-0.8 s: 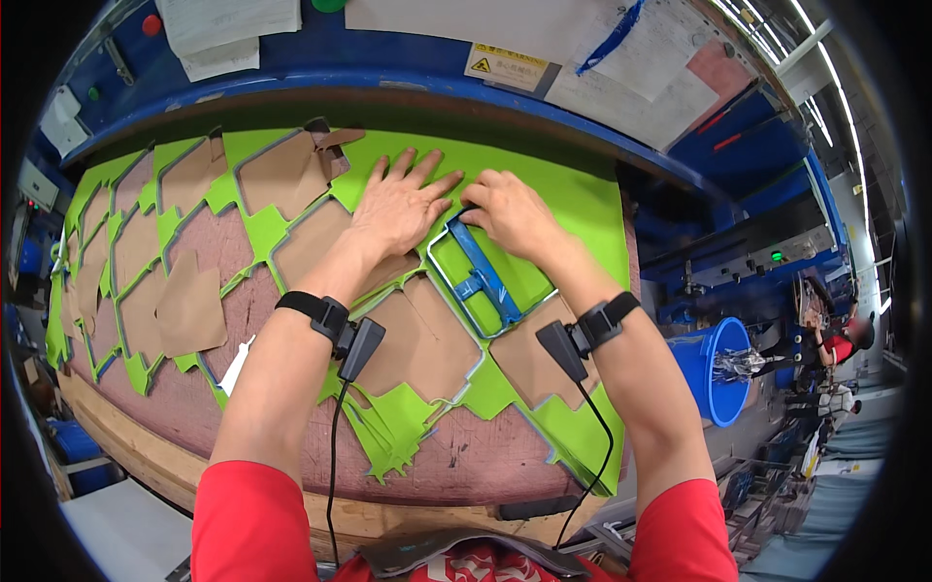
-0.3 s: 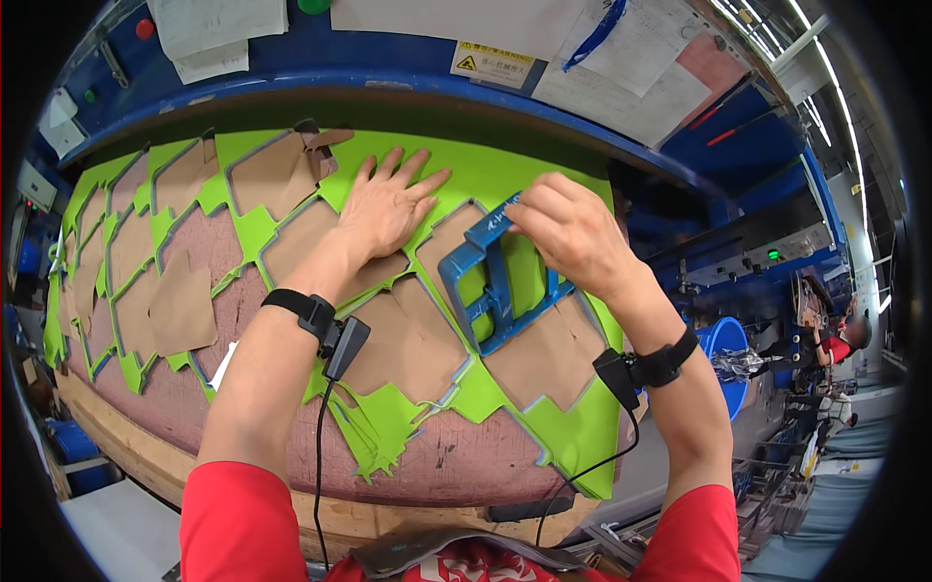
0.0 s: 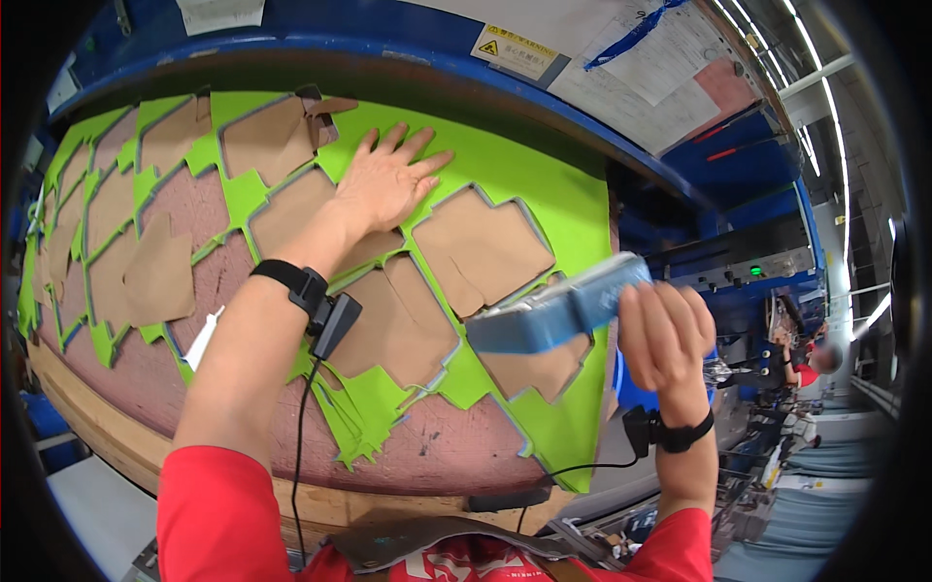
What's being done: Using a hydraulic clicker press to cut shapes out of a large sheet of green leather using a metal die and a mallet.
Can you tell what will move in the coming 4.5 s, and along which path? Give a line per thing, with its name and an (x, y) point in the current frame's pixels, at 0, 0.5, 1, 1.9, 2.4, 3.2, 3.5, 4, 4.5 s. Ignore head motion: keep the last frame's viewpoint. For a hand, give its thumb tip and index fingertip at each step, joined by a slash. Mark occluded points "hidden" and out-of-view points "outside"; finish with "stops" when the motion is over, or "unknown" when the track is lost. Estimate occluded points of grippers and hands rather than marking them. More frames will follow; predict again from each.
blue metal cutting die: (556, 308) (544, 385) (554, 389) (523, 373) (497, 387) (697, 411) (572, 364) (542, 396) (542, 396)
stack of green cut leather pieces: hidden hidden hidden (509, 343) (461, 384) (135, 442) (226, 433) (404, 562) (568, 534)
right hand: (636, 303)/(629, 290) (590, 384)/(596, 380) (568, 410)/(578, 394) (549, 359)/(540, 344) (492, 425)/(488, 415) (708, 403)/(699, 412) (479, 391)/(486, 377) (497, 538)/(551, 427) (614, 533)/(613, 502)

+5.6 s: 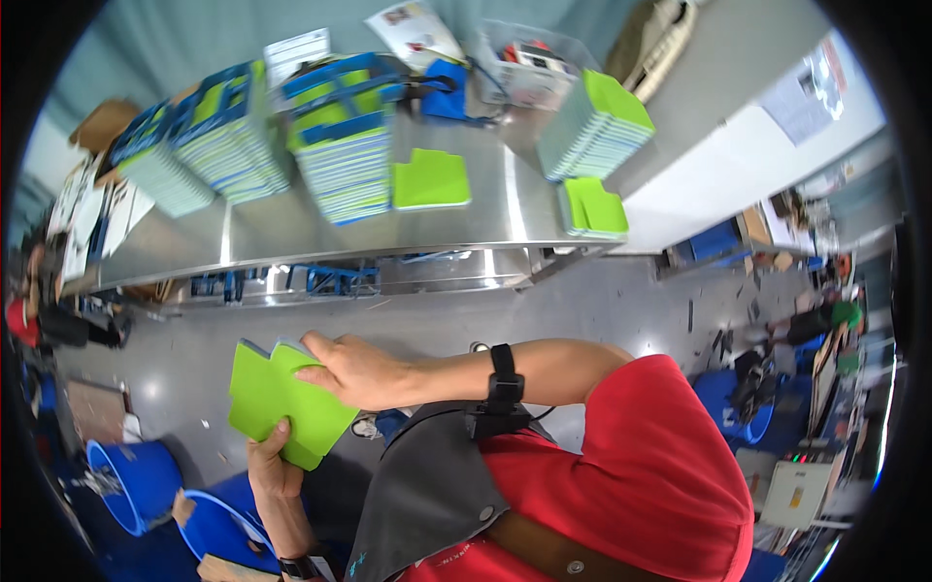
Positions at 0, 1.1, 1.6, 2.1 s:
stack of green cut leather pieces: (291, 400) (588, 219) (578, 223) (576, 223)
left hand: (287, 419)/(274, 390) (580, 220)/(573, 212) (571, 227)/(560, 220) (555, 222)/(545, 218)
right hand: (302, 375)/(318, 357) (613, 212)/(610, 219) (601, 215)/(600, 226) (600, 216)/(603, 226)

